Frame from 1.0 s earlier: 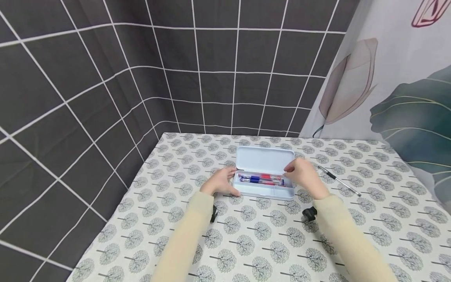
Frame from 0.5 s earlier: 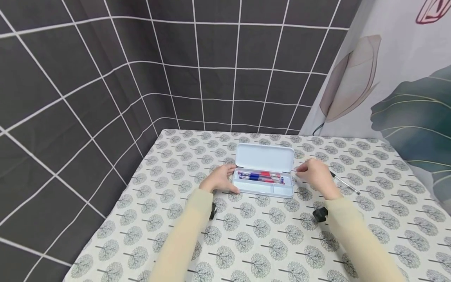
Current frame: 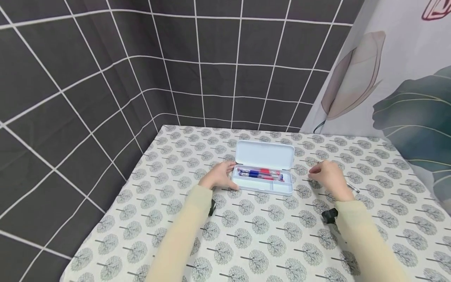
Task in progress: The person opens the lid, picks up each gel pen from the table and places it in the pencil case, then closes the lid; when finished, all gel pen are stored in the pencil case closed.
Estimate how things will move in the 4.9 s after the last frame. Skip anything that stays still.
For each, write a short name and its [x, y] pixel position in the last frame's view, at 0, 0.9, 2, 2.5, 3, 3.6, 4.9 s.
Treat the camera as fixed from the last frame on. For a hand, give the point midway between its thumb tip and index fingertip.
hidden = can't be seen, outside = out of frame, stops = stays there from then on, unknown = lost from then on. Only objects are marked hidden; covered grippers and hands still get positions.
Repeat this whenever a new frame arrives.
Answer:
black gel pen: [340, 178] [337, 177] [329, 172] [310, 167] [288, 168] [268, 167] [263, 170]
right hand: [313, 175] [347, 178] [334, 175] [315, 170] [295, 171] [274, 170] [272, 138]

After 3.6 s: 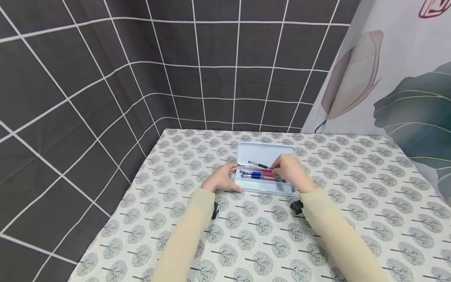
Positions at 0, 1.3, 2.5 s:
light blue pencil case with hinged lid: [266, 169] [266, 169] [264, 179]
right hand: [276, 170] [273, 139] [271, 180]

